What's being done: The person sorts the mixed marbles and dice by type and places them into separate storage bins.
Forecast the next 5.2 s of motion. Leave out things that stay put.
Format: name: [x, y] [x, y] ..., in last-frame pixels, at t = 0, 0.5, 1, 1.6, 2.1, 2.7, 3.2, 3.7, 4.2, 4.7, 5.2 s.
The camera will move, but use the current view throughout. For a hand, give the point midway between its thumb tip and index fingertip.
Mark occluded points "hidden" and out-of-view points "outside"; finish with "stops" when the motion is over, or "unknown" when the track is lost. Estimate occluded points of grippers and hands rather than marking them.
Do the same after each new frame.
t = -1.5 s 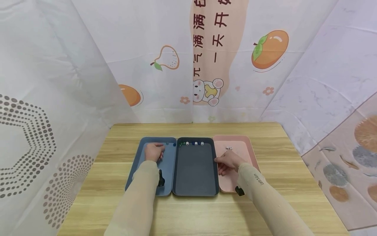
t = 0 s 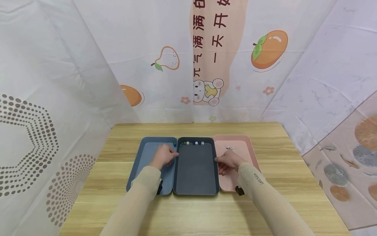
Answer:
white die: [203, 143] [203, 143] [203, 143] [203, 143] [203, 143] [203, 143] [202, 144] [198, 148] [196, 153] [193, 153] [193, 153]
right hand: [215, 166] [215, 166] [215, 166] [217, 159] [208, 144] [202, 143] [202, 145] [198, 150] [195, 154] [193, 155] [190, 155]

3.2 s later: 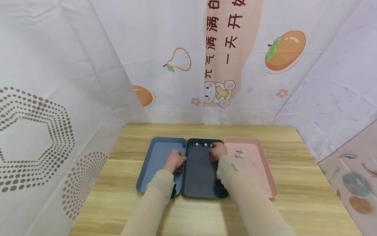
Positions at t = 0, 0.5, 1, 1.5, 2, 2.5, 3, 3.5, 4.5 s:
white die: [212, 146] [208, 150] [206, 154] [202, 155] [202, 155] [202, 155] [202, 155] [212, 147] [246, 150]
right hand: [211, 147] [207, 151] [205, 156] [203, 157] [199, 156] [200, 156] [201, 157] [211, 149] [245, 153]

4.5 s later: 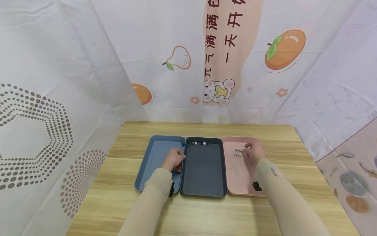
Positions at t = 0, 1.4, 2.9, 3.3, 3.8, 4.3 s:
left hand: [182, 159] [182, 159] [182, 159] [182, 159] [183, 158] [197, 147]
right hand: [244, 152] [243, 157] [228, 159] [223, 162] stops

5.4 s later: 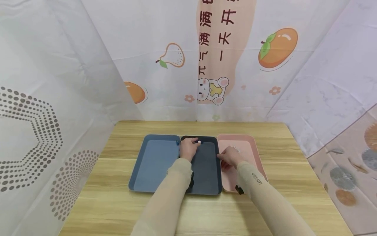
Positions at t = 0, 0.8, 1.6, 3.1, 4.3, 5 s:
dark blue glass marble: hidden hidden hidden hidden [178, 140] [172, 145]
left hand: [198, 141] [196, 143] [197, 144] [206, 149] [176, 139] [170, 145]

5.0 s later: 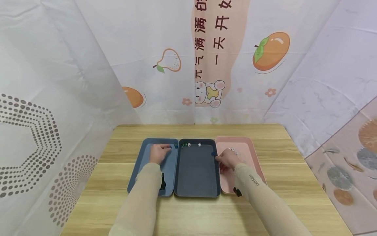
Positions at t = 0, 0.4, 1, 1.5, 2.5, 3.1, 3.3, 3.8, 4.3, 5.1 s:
left hand: [168, 148] [167, 150] [167, 151] [165, 149] [188, 140] [201, 148] [204, 150] [208, 152] [211, 154] [213, 159]

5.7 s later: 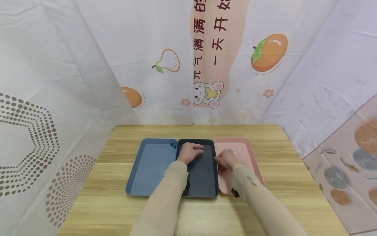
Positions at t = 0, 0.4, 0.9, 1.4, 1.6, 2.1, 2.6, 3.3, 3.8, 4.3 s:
dark blue glass marble: [202, 149] [186, 145] [170, 146] [164, 149] [163, 151] [165, 150] [168, 146] stops
left hand: [202, 150] [185, 146] [168, 147] [162, 150] [162, 151] [162, 151] [161, 150] [162, 154] [173, 164] [173, 167]

